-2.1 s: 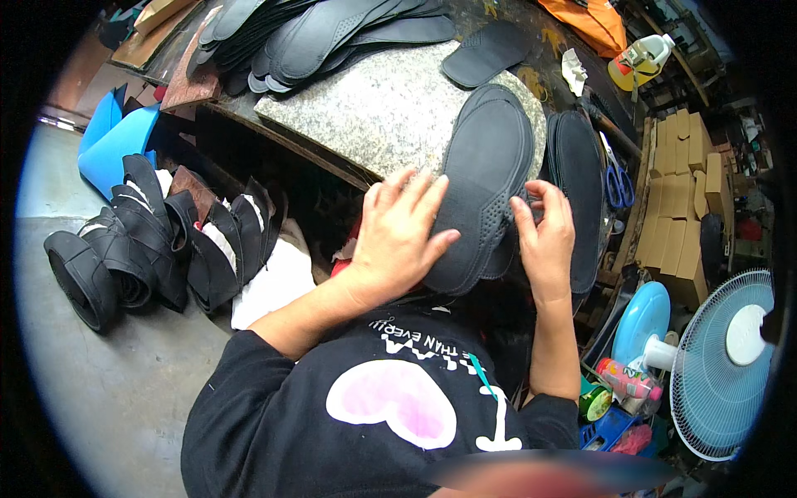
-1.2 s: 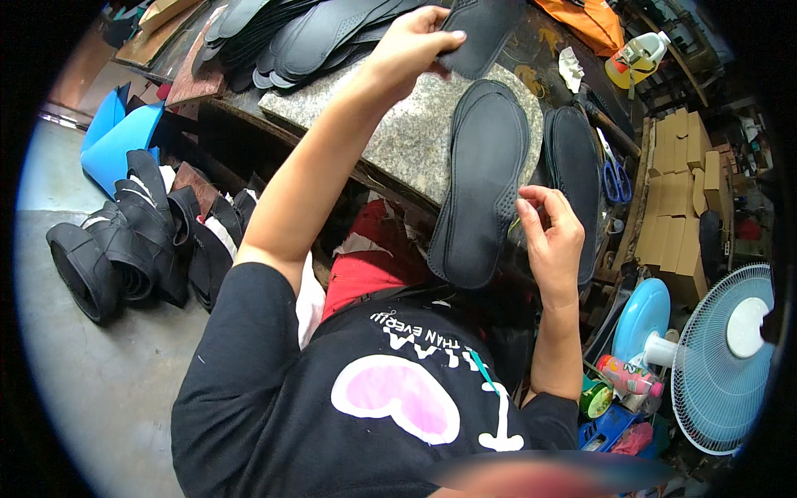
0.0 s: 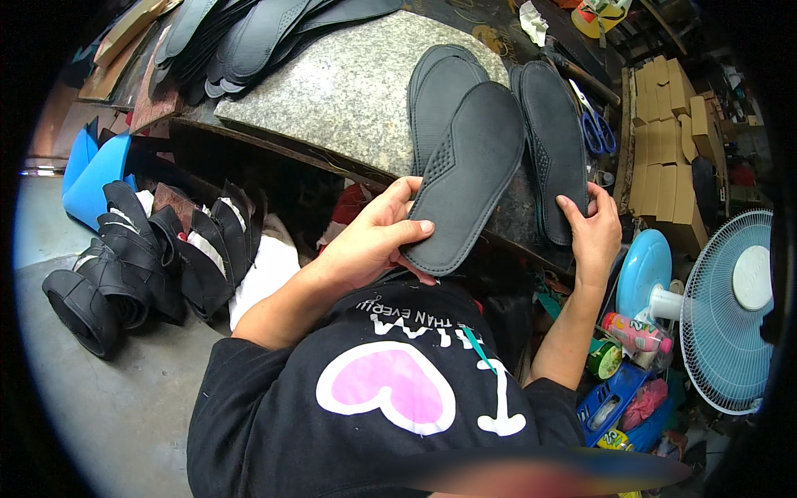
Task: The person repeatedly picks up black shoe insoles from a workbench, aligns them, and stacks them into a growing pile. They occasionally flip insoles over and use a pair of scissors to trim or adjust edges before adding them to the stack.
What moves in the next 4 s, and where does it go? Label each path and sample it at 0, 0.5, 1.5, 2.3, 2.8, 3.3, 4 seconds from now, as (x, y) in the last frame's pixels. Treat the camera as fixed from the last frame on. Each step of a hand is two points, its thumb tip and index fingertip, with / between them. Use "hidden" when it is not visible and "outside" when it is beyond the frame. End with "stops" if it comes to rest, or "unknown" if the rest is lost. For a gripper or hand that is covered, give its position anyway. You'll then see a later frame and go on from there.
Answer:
black insole: (468, 178) (485, 111) (492, 107) (491, 99) (534, 114) (524, 114) (535, 149)
black insole: (557, 149) (533, 145) (494, 117) (497, 102) (542, 120) (528, 118) (538, 153)
left hand: (433, 226)/(439, 191) (511, 187)/(512, 150) (479, 167)/(490, 147) (461, 183)/(477, 152) (431, 225)/(449, 209) (437, 228)/(455, 202) (451, 213)/(457, 187)
right hand: (565, 201)/(592, 191) (565, 176)/(556, 158) (516, 131)/(527, 98) (526, 128)/(530, 97) (592, 90)/(585, 72) (557, 104)/(557, 71) (555, 165)/(557, 135)

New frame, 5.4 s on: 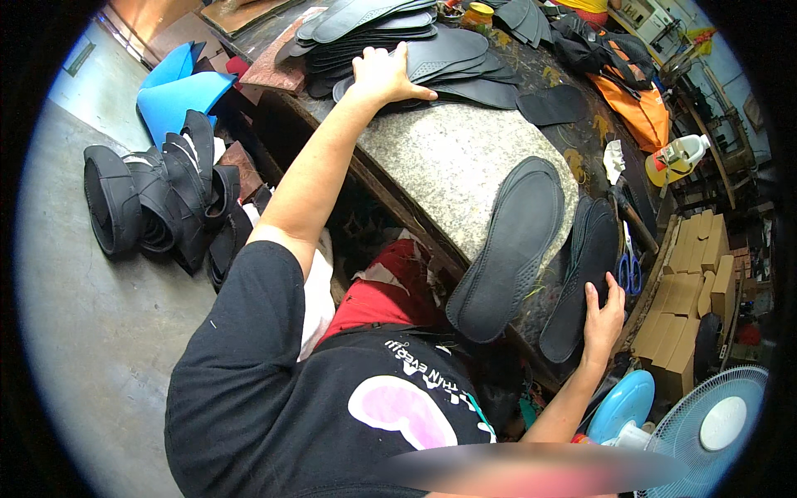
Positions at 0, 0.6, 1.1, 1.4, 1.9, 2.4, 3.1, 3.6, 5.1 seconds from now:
black insole: (585, 280) (579, 279) (579, 279) (579, 279) (579, 279) (579, 279) (579, 279) (587, 291) (644, 253)
bunch of black insoles: (433, 60) (443, 89) (440, 161) (455, 169) (491, 142) (501, 136) (485, 185) (465, 158) (465, 154)
left hand: (430, 98)/(401, 44) (433, 128)/(410, 75) (430, 165)/(399, 120) (442, 192)/(444, 149) (497, 103)/(470, 51) (509, 102)/(484, 52) (461, 201)/(488, 198) (437, 176)/(467, 173) (436, 175)/(458, 169)
right hand: (592, 285)/(609, 275) (603, 274)/(632, 255) (467, 153)/(504, 149) (478, 168)/(515, 143) (529, 130)/(559, 76) (510, 134)/(526, 93) (495, 176)/(520, 151) (571, 308)/(612, 304) (654, 272)/(659, 260)

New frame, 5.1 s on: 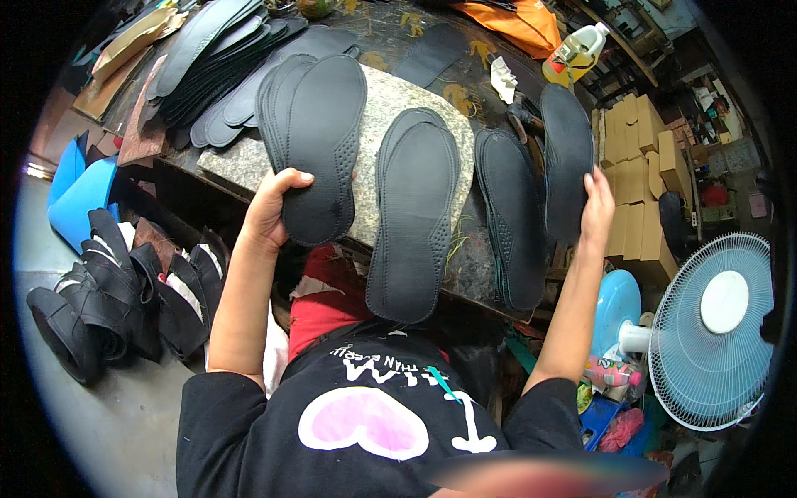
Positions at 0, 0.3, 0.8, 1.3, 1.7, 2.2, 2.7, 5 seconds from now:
black insole: (567, 162) (546, 80) (532, 93) (525, 92) stops
bunch of black insoles: (315, 147) (315, 147) (313, 148) (316, 152) (326, 151) (343, 185) (299, 200) (339, 145)
black insole: hidden hidden hidden hidden hidden (364, 193) (539, 202) hidden
left hand: (305, 178)/(331, 158) (307, 173)/(331, 159) (308, 173)/(332, 158) (312, 173)/(334, 160) (323, 192)/(332, 160) (332, 233)/(352, 209) (297, 238)/(308, 210) (333, 177)/(341, 149)
right hand: (588, 176)/(589, 162) (564, 90)/(561, 79) (542, 123)/(551, 109) (493, 199)/(532, 149) (472, 179)/(484, 154) (380, 212)/(388, 192) (561, 211)/(567, 195) (378, 160)/(391, 144)

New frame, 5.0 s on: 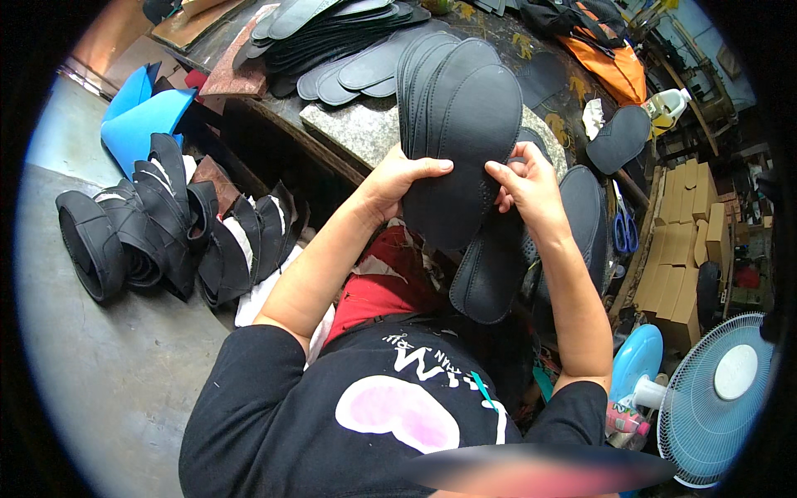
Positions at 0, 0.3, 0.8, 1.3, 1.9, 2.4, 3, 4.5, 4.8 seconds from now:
black insole: (619, 138) (619, 138) (619, 138) (619, 138) (619, 138) (619, 138) (619, 138) (595, 124) (577, 115)
bunch of black insoles: (456, 139) (440, 141) (442, 146) (441, 145) (442, 144) (447, 148) (450, 136) (426, 118) (426, 120)
small stack of black insoles: (504, 226) (504, 226) (504, 226) (504, 226) (504, 226) (476, 232) (463, 236) (464, 213) (464, 213)
black insole: (493, 255) (511, 212) (517, 223) (523, 214) (516, 226) (510, 223) (507, 192) (496, 190) (496, 190)
black insole: hidden hidden hidden hidden hidden hidden hidden (620, 171) (637, 165)
left hand: (450, 167)/(456, 143) (436, 153)/(443, 133) (434, 151)/(440, 137) (434, 151)/(439, 136) (433, 152)/(438, 138) (440, 154)/(445, 141) (443, 151)/(450, 132) (419, 132)/(423, 122) (423, 134)/(425, 122)
right hand: (488, 164)/(498, 153) (473, 290)/(490, 225) (526, 314)/(522, 287) (515, 302)/(525, 276) (520, 280)/(546, 259) (516, 263)/(540, 235) (527, 206)/(537, 185) (625, 164)/(629, 155) (645, 162)/(649, 160)

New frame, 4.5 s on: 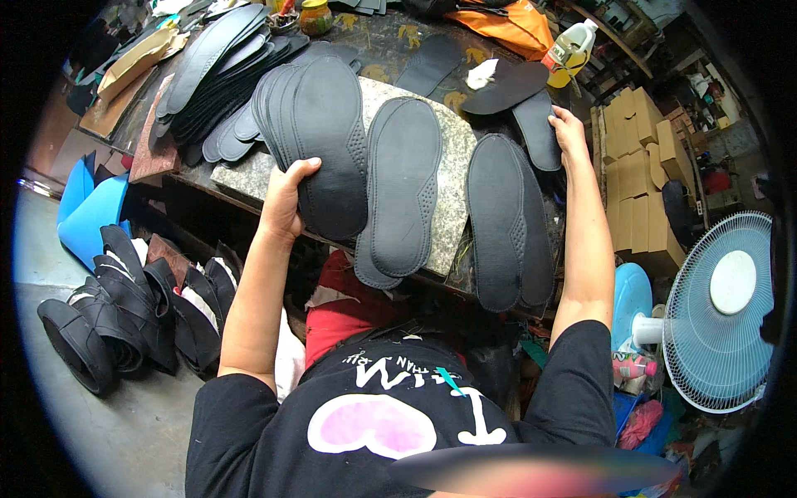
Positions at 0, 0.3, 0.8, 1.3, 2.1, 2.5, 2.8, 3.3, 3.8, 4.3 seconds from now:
black insole: (506, 87) (485, 85) (471, 79) (500, 92) stops
bunch of black insoles: (319, 143) (320, 146) (321, 147) (334, 139) (313, 146) (321, 152) (322, 153) (322, 150) (326, 149) (322, 142)
black insole: (538, 124) (556, 113) (537, 119) stops
black insole: hidden hidden hidden (349, 143) (444, 224) (458, 242) (457, 244) (453, 242) (562, 193) (402, 189)
left hand: (314, 160)/(319, 147) (317, 160)/(321, 147) (320, 158)/(325, 144) (335, 165)/(336, 141) (313, 155)/(324, 146) (317, 158)/(325, 148) (318, 158)/(328, 150) (319, 157)/(327, 151) (328, 156)/(333, 144) (324, 152)/(320, 133)
right hand: (548, 116)/(550, 106) (568, 107)/(573, 103) (481, 100)/(473, 91) (472, 102)/(471, 97) (462, 209)/(461, 199) (476, 240)/(480, 232) (475, 242)/(480, 232) (483, 238)/(479, 222) (587, 208)/(593, 170) (425, 211)/(452, 169)

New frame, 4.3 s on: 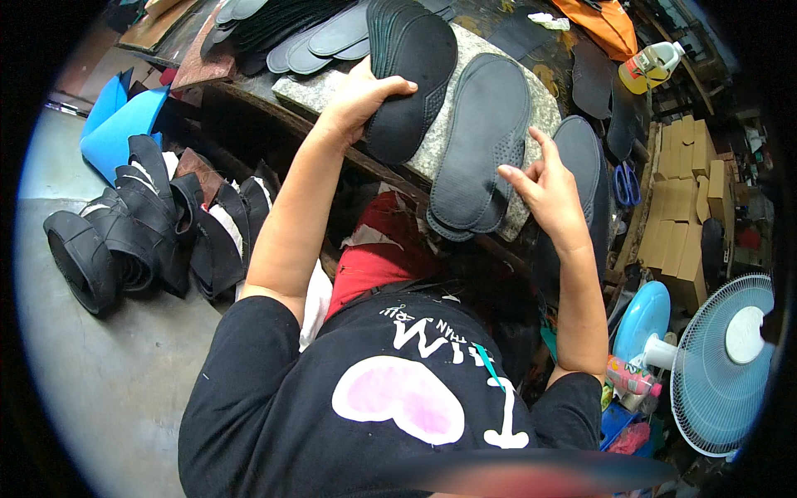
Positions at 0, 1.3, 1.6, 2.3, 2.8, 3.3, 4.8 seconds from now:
bunch of black insoles: (408, 75) (433, 103) (402, 112) (406, 108) (412, 115) (410, 138) (399, 107)
pair of black insoles: hidden (458, 127) (489, 138) (444, 151) (484, 155) (517, 184) (644, 118)
left hand: (412, 84)/(406, 66) (439, 171)/(443, 129) (394, 145)/(399, 116) (403, 153)/(410, 127) (432, 166)/(435, 131) (406, 146)/(411, 126) (394, 124)/(414, 114)
right hand: (502, 171)/(533, 137) (468, 177)/(482, 175) (514, 166)/(520, 154) (471, 184)/(479, 177) (487, 191)/(497, 186) (544, 194)/(539, 173) (655, 127)/(675, 118)

